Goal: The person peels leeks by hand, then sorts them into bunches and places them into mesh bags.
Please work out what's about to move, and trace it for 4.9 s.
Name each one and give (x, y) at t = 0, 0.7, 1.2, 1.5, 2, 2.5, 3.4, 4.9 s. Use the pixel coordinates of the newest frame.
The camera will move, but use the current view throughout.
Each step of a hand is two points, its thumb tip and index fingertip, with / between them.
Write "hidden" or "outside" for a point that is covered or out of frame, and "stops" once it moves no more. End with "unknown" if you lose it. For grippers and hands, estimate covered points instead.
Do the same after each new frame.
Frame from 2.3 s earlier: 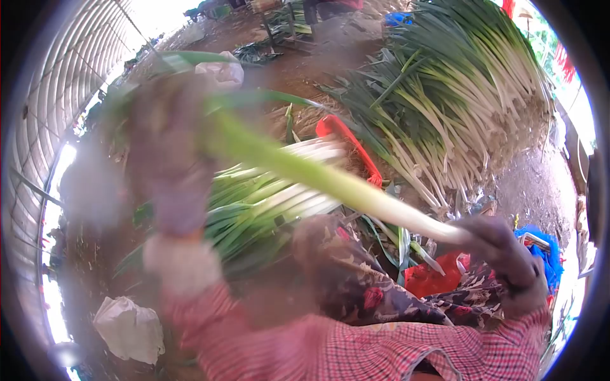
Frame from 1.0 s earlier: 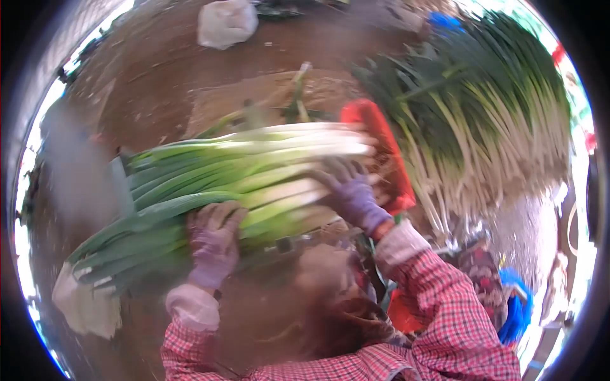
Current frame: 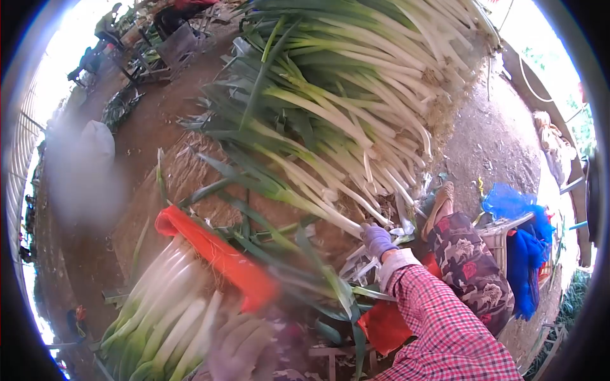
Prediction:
leek with long white stalk: (300, 202) (374, 341) outside (161, 378) (169, 359) (163, 351) (163, 351) hidden
left hand: (272, 347)/(270, 328) (390, 343)/(412, 324) unknown
right hand: (359, 235)/(360, 225) outside outside (196, 342)/(187, 341) (217, 322)/(212, 320) (211, 344)/(173, 336) (178, 349)/(154, 321) (167, 324)/(153, 308)

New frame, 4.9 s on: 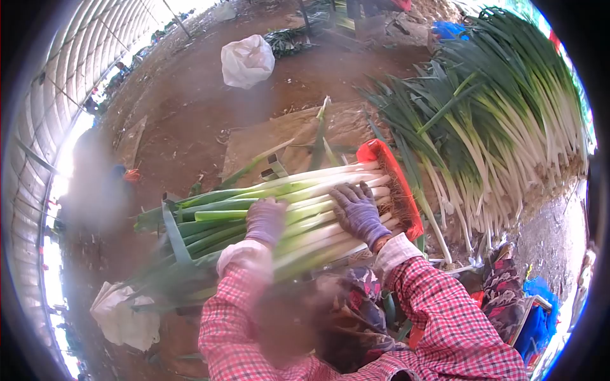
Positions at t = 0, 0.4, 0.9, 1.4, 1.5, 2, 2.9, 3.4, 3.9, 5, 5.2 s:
thick leek with broad green leaves: (419, 195) (419, 195) (419, 195) (419, 195) (419, 195) (419, 195) (423, 204) (442, 221) (482, 280) (461, 219) (456, 217)
left hand: (278, 210)/(282, 205) (279, 210)/(283, 207) (287, 205)/(289, 203) (283, 202)/(285, 201) (283, 201)/(285, 201) (280, 202)/(285, 198) (471, 269)/(479, 257) (452, 266)/(466, 251) (474, 263)/(479, 250) (484, 200)/(483, 193) (477, 194)/(475, 188)
right hand: (336, 207)/(333, 190) (334, 208)/(332, 192) (333, 245)/(326, 221) (342, 265)/(329, 249) (347, 260)/(337, 246) (358, 252)/(350, 246) (445, 253)/(448, 244) (460, 278)/(456, 277) (505, 357)/(499, 356) (475, 230)/(464, 225) (479, 228)/(468, 226)

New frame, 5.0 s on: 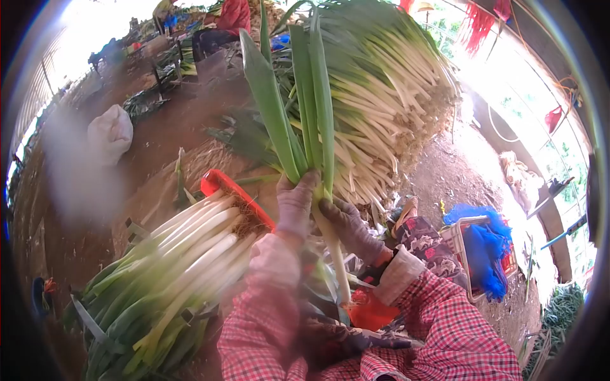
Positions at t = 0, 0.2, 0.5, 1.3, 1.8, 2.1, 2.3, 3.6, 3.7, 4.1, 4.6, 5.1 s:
thick leek with broad green leaves: (319, 202) (313, 202) (293, 202) (239, 210) (253, 188) (261, 195) (253, 193) (247, 211) (247, 213) (255, 210) (258, 222) (272, 196)
long green outer leek leaf: hidden hidden (373, 138) (342, 222) stops
left hand: (315, 169)/(313, 163) (302, 168)/(301, 163) (264, 164)/(284, 161) (189, 174)/(218, 140) (216, 166)/(239, 153) (210, 168)/(250, 143) (201, 170)/(245, 138) (185, 186)/(209, 164) (182, 189)/(209, 164) (205, 165)/(225, 163) (211, 180)/(234, 139) (242, 173)/(255, 159)
right hand: (323, 203)/(313, 204) (329, 199)/(318, 203) (369, 204)/(362, 206) (328, 275)/(321, 242) (330, 235)/(325, 241) (338, 235)/(329, 240) (328, 258)/(329, 242) (407, 263)/(421, 228) (381, 264)/(387, 233) (367, 250)/(370, 250) (370, 286)/(357, 290) (382, 295)/(361, 296)

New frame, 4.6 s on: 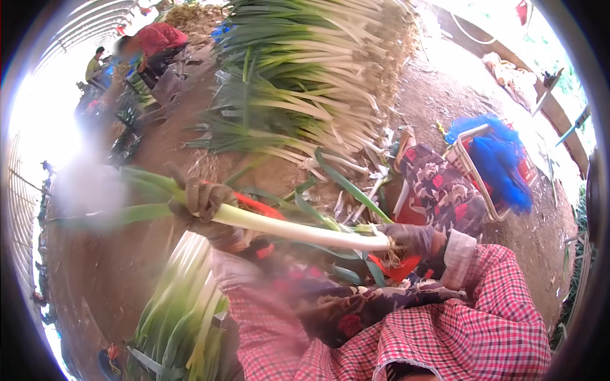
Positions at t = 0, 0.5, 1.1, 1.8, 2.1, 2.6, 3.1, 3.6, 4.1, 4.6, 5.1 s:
thick leek with broad green leaves: (238, 217) (231, 198) (113, 293) (164, 273) (169, 264) (157, 293) (153, 286) hidden hidden hidden hidden
slender leek: hidden hidden hidden hidden hidden hidden hidden (283, 148) (283, 148) (290, 155) (298, 169)
left hand: (168, 205)/(173, 161) (198, 184)/(207, 164) (101, 328)/(102, 306) (161, 294)/(152, 288) (158, 291)/(153, 287) (132, 325)/(135, 333) (135, 325)/(128, 319) (165, 294)/(163, 284) (315, 183)/(315, 178) (343, 186)/(339, 175) (345, 201)/(343, 187)
right hand: (374, 239)/(364, 247) (380, 250)/(365, 254) (201, 222)/(191, 212) (199, 221)/(196, 217) (195, 227)/(192, 224) (193, 228)/(190, 223) (193, 227)/(192, 222) (195, 228)/(190, 222) (336, 160)/(339, 158) (343, 184)/(343, 182) (330, 201)/(334, 195)

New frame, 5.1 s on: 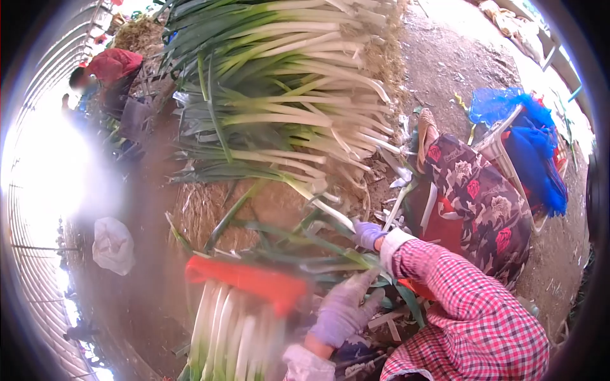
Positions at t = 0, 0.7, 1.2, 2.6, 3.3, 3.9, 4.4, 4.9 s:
slender leek: (305, 192) (373, 260) (193, 343) hidden hidden hidden hidden hidden
leek with long white stalk: hidden hidden hidden (264, 147) (253, 152) (303, 188) (351, 285) (355, 330)
leek with curved white stalk: hidden hidden hidden (266, 166) (256, 171) (275, 187) stops
thin leek with dark leaves: hidden hidden hidden (262, 157) (252, 162) (273, 180) stops
left hand: (379, 294)/(375, 268) (365, 256)/(367, 248) outside/(169, 378) (254, 336)/(238, 319) (320, 277)/(299, 254) (392, 289)/(379, 256) (371, 250)/(375, 228) (349, 272)/(352, 265)
right hand: (353, 234)/(355, 222) (505, 317)/(499, 310) (213, 313)/(204, 310) (329, 242)/(317, 235) (306, 180)/(308, 165) (375, 212)/(382, 204) (463, 302)/(463, 299) (499, 364)/(502, 349)

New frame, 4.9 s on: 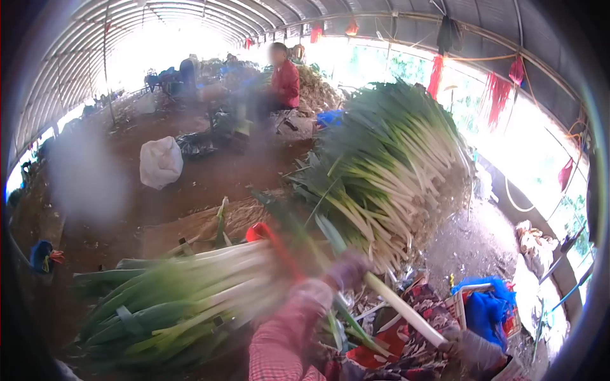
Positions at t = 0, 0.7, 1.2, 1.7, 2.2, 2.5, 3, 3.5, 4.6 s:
leek with long white stalk: (367, 278) (193, 269) (194, 269) hidden hidden hidden hidden hidden hidden
leek with curved white stalk: (314, 248) (314, 248) (314, 248) (314, 248) (314, 248) (318, 252) (348, 255) (381, 271) (316, 258)
left hand: (363, 274)/(367, 271) (174, 289)/(166, 273) (179, 282)/(179, 267) (175, 279)/(181, 258) (358, 283)/(363, 262) (351, 294)/(356, 278) (356, 292)/(362, 272) (375, 277)/(382, 267) (330, 272)/(332, 277)
right hand: (437, 351)/(436, 352) (253, 254)/(248, 246) (228, 262)/(226, 247) (231, 259)/(230, 243) (354, 304)/(352, 302) (339, 290)/(339, 292) (371, 304)/(367, 305) (441, 343)/(423, 333) (359, 339)/(353, 328)

